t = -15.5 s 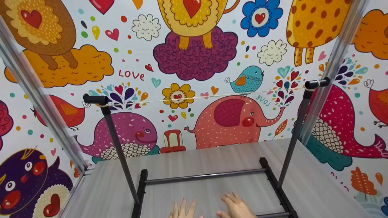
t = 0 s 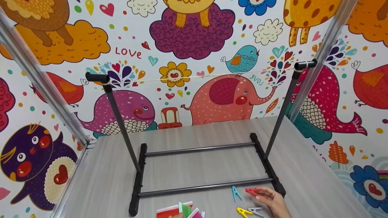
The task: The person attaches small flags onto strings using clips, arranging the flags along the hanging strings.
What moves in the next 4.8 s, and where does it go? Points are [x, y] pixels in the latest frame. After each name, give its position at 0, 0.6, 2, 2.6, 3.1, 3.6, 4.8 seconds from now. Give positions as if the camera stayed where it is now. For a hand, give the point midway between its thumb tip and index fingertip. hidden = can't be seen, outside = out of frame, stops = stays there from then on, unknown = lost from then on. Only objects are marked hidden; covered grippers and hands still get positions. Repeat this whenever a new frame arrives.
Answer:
red clothespin: [252, 192] [253, 191] [254, 188] [262, 180] [262, 178] [269, 160] [271, 118]
pink triangular flag: [196, 215] [196, 215] [195, 198] [200, 193] [202, 185] [207, 171] [225, 135]
right hand: [255, 193] [255, 194] [256, 191] [266, 178] [266, 176] [273, 161] [275, 122]

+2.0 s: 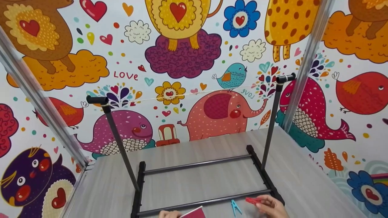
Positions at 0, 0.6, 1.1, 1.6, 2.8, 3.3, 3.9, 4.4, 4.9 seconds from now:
red clothespin: [253, 200] [259, 191] [258, 189] [262, 170] [258, 129] [261, 110] [262, 97] [259, 92] [258, 82]
pink triangular flag: [195, 214] [199, 208] [201, 199] [205, 185] [220, 147] [222, 128] [234, 115] [236, 113] [235, 120]
left hand: outside [183, 206] [186, 197] [191, 181] [205, 140] [208, 118] [220, 103] [223, 102] [223, 108]
right hand: [256, 203] [263, 189] [262, 186] [266, 170] [263, 132] [264, 112] [264, 100] [263, 93] [260, 80]

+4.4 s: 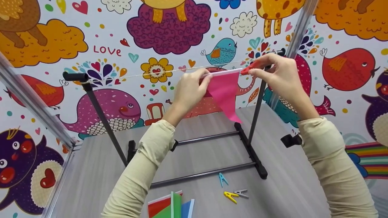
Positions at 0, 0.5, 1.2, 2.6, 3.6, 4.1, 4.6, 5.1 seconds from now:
red clothespin: [249, 68] [247, 57] [244, 58] [245, 59] [250, 60] stops
pink triangular flag: [224, 90] [223, 98] [222, 99] [222, 102] [227, 101] [229, 88] [230, 89] [230, 85]
left hand: [211, 78] [212, 85] [212, 87] [212, 89] [218, 88] [220, 78] [220, 77] [221, 75]
right hand: [252, 69] [250, 55] [246, 57] [247, 60] [249, 62] stops

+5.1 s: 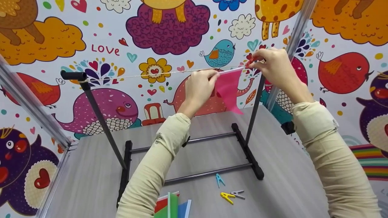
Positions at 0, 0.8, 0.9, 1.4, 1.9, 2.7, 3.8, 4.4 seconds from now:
pink triangular flag: [229, 87] [231, 86] [231, 86] [233, 85] [236, 85] [231, 81] [231, 76] [231, 76]
left hand: [219, 76] [220, 74] [220, 75] [223, 73] [226, 71] [221, 80] [217, 99] [209, 122]
right hand: [250, 64] [250, 64] [250, 64] [251, 64] [251, 64] [253, 60] [251, 71] [245, 85]

